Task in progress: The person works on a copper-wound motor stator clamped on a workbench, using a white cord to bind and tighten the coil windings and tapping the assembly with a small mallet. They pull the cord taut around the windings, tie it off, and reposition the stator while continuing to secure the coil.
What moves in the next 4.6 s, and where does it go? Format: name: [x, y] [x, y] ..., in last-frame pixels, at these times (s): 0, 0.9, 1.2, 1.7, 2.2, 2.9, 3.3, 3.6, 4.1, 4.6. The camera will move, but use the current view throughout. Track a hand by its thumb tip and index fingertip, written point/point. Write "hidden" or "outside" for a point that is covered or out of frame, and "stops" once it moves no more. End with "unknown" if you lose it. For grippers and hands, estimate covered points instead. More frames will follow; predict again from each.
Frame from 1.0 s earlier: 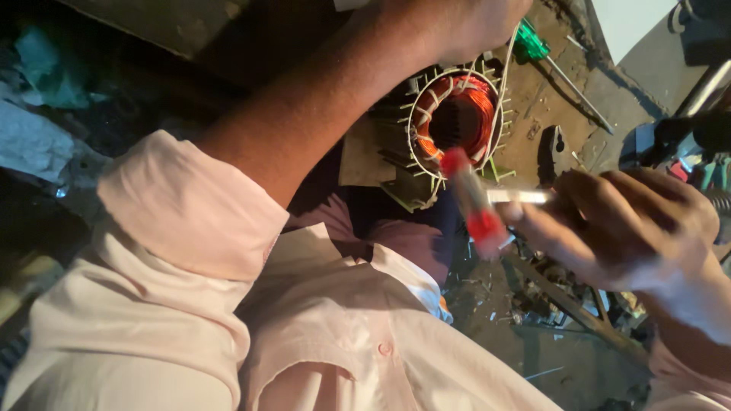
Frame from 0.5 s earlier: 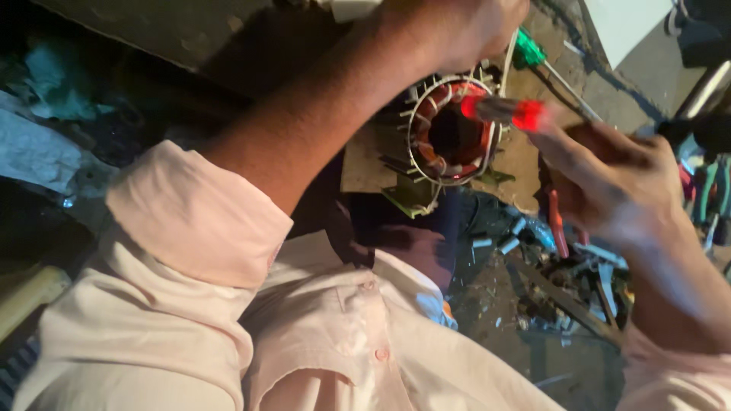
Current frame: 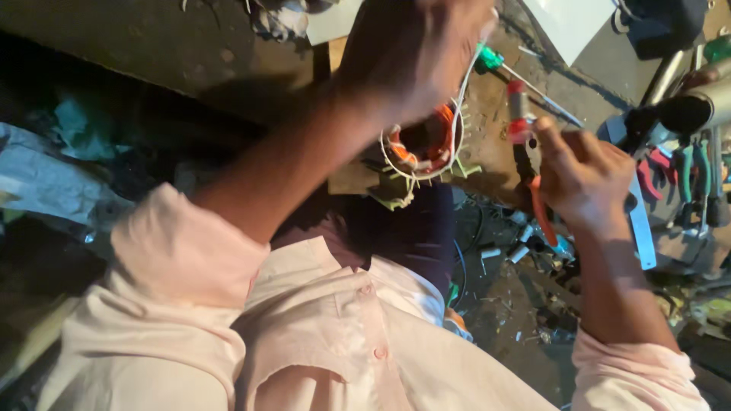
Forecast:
green-handled screwdriver: [521, 82] [645, 93] [612, 160] [589, 155] [583, 72] [565, 150] [554, 164] [631, 187] [667, 240] [532, 61]
copper-wound motor stator: [424, 139] [423, 126] [426, 129] [429, 127] [431, 127] [432, 120] [431, 119] [429, 111] [430, 109] [420, 107]
white binding cord: [463, 91] [454, 126] [457, 130] [459, 132] [461, 128] [462, 124] [459, 126] [458, 121] [457, 121] hidden
left hand: [481, 47]/[481, 32] [478, 188]/[460, 186] [479, 189]/[459, 189] [477, 189]/[460, 191] [474, 199]/[457, 192] [472, 185]/[457, 187] [479, 174]/[463, 175] [482, 173]/[468, 159] [481, 157]/[466, 160] [506, 100]/[491, 92]
right hand: [558, 148]/[545, 121] [620, 95]/[653, 79] [612, 138]/[633, 125] [633, 164]/[641, 153] [627, 40]/[624, 47] [675, 171]/[636, 165] [705, 231]/[641, 216] outside/[672, 201] [711, 232]/[657, 207] [530, 76]/[549, 51]

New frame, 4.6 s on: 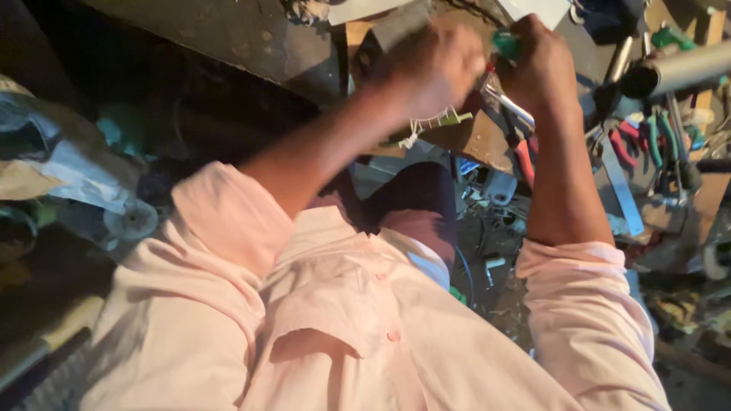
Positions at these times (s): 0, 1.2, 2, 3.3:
green-handled screwdriver: [505, 46] [525, 75] stops
copper-wound motor stator: [417, 74] [424, 87] [419, 83] [389, 74]
white binding cord: hidden [505, 191] [403, 124] [383, 118]
left hand: [482, 57]/[471, 56] [419, 119]/[411, 121] [387, 100]/[389, 105] [383, 116]/[386, 109]
right hand: [505, 60]/[517, 37] [658, 320]/[655, 311] [430, 138]/[450, 108] [433, 132]/[429, 119]

